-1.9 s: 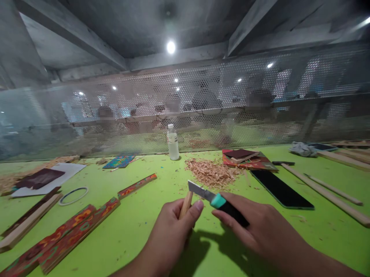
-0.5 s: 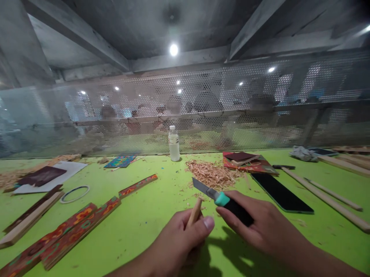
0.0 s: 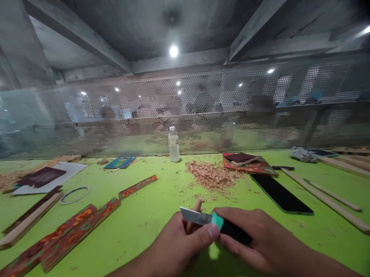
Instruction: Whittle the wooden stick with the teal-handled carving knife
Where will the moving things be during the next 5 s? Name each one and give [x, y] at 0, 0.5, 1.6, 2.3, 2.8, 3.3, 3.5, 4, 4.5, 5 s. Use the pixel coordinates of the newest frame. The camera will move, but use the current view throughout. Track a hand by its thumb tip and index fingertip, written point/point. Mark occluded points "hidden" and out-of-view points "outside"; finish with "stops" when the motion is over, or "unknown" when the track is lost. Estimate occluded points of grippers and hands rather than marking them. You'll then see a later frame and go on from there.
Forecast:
teal and black carving knife: [216, 222] [215, 218] [218, 220] [221, 203] [221, 219] [219, 220] [219, 218] [224, 198] [223, 212] [221, 219]
wooden stick: [191, 224] hidden [190, 223] [188, 216] [193, 226] [192, 227] [192, 224] stops
right hand: [218, 234]/[220, 236] [218, 230]/[211, 220] [217, 233]/[217, 228] [220, 214]/[221, 212] [222, 234]/[222, 230] [222, 232]/[213, 214] [222, 230]/[211, 211] [224, 211]/[219, 201] [222, 225]/[222, 221] [225, 231]/[214, 211]

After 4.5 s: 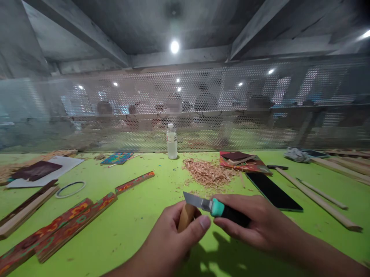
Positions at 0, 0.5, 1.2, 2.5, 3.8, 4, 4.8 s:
teal and black carving knife: [217, 208] [214, 214] [221, 197] [215, 218] [218, 216] [220, 218] [210, 216]
wooden stick: [185, 220] [184, 218] [185, 216] [187, 224] [187, 227] [188, 228] [185, 224]
left hand: [212, 215]/[206, 221] [212, 217]/[195, 234] [208, 211]/[195, 230] [221, 236]/[221, 232] [219, 231]/[221, 246] [223, 242]/[228, 245] [220, 232]/[220, 233]
right hand: [216, 220]/[216, 216] [218, 226]/[209, 206] [219, 210]/[214, 198] [216, 230]/[211, 224] [217, 228]/[211, 219] [218, 233]/[211, 223] [212, 229]/[202, 205]

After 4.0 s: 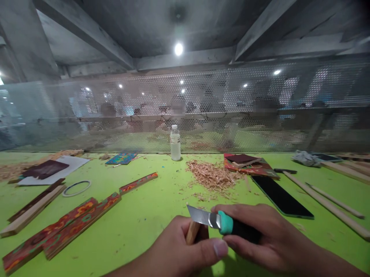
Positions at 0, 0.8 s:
teal and black carving knife: [225, 223] [215, 220]
left hand: [229, 248]/[234, 252] [226, 237]/[226, 239]
right hand: [224, 239]/[216, 227] [216, 233]/[207, 209]

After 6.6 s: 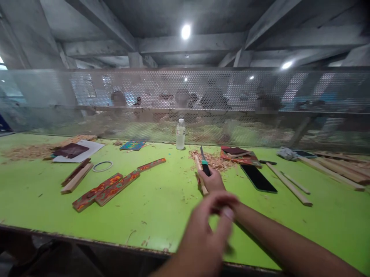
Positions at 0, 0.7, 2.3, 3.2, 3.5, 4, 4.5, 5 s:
teal and black carving knife: [205, 163] [204, 167] [202, 171] [202, 178] [201, 177] [206, 167] [202, 176] [202, 176]
wooden stick: [201, 176] [181, 192] hidden [186, 178] [184, 179] [183, 177] [179, 191] [180, 189]
left hand: [228, 210]/[227, 199] [192, 171]/[192, 173] unknown
right hand: [196, 169]/[196, 170] [198, 175]/[200, 177] [199, 177]/[197, 176] [199, 184]/[205, 188] [199, 183]/[201, 185] [202, 173]/[202, 173] [199, 182]/[200, 183] [199, 182]/[199, 178]

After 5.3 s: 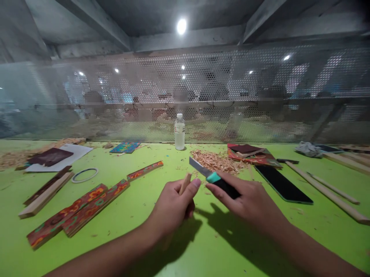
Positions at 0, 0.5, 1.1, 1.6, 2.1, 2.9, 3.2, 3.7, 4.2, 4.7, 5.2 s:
teal and black carving knife: [213, 178] [209, 189] [217, 171] [214, 173] [209, 187] [209, 186] [216, 173] [210, 190] [210, 188] [214, 179] [209, 193]
wooden stick: [178, 207] [180, 208] [180, 207] [181, 211] [178, 214] [176, 213] [178, 212] [180, 216] [176, 216] [180, 215] [181, 216]
left hand: [201, 178]/[192, 200] [208, 186]/[202, 199] [205, 182]/[196, 195] [198, 175]/[196, 191] [209, 185]/[196, 193] [204, 182]/[193, 195] [206, 181]/[190, 198] [213, 191]/[195, 202] [208, 184]/[190, 201] [210, 184]/[195, 201] [219, 197]/[198, 205]
right hand: [210, 188]/[209, 183] [206, 200]/[205, 198] [213, 178]/[214, 179] [211, 180]/[213, 184] [208, 194]/[210, 197] [206, 192]/[208, 188] [213, 181]/[213, 176] [208, 199]/[209, 199] [208, 195]/[207, 190] [212, 187]/[211, 184] [211, 201]/[208, 200]

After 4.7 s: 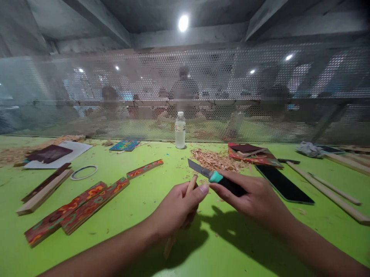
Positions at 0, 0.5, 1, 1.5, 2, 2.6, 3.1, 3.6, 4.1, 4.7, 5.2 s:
teal and black carving knife: [216, 178] [210, 192] [211, 187] [214, 184] [210, 188] [212, 186] [210, 192] [209, 189] [217, 176] [211, 189] [209, 187]
left hand: [212, 183]/[195, 201] [221, 197]/[199, 204] [214, 187]/[194, 203] [219, 194]/[195, 201] [219, 194]/[204, 202] [216, 194]/[200, 198] [214, 192]/[202, 183] [214, 188]/[206, 197] [207, 186]/[196, 199] [210, 189]/[208, 187] [207, 183]/[191, 202]
right hand: [213, 186]/[212, 184] [212, 201]/[209, 199] [210, 197]/[207, 186] [212, 192]/[211, 186] [210, 197]/[208, 193] [209, 194]/[212, 194] [207, 201]/[207, 201] [207, 200]/[207, 194] [215, 184]/[213, 181] [207, 199]/[206, 194] [205, 196]/[207, 191]

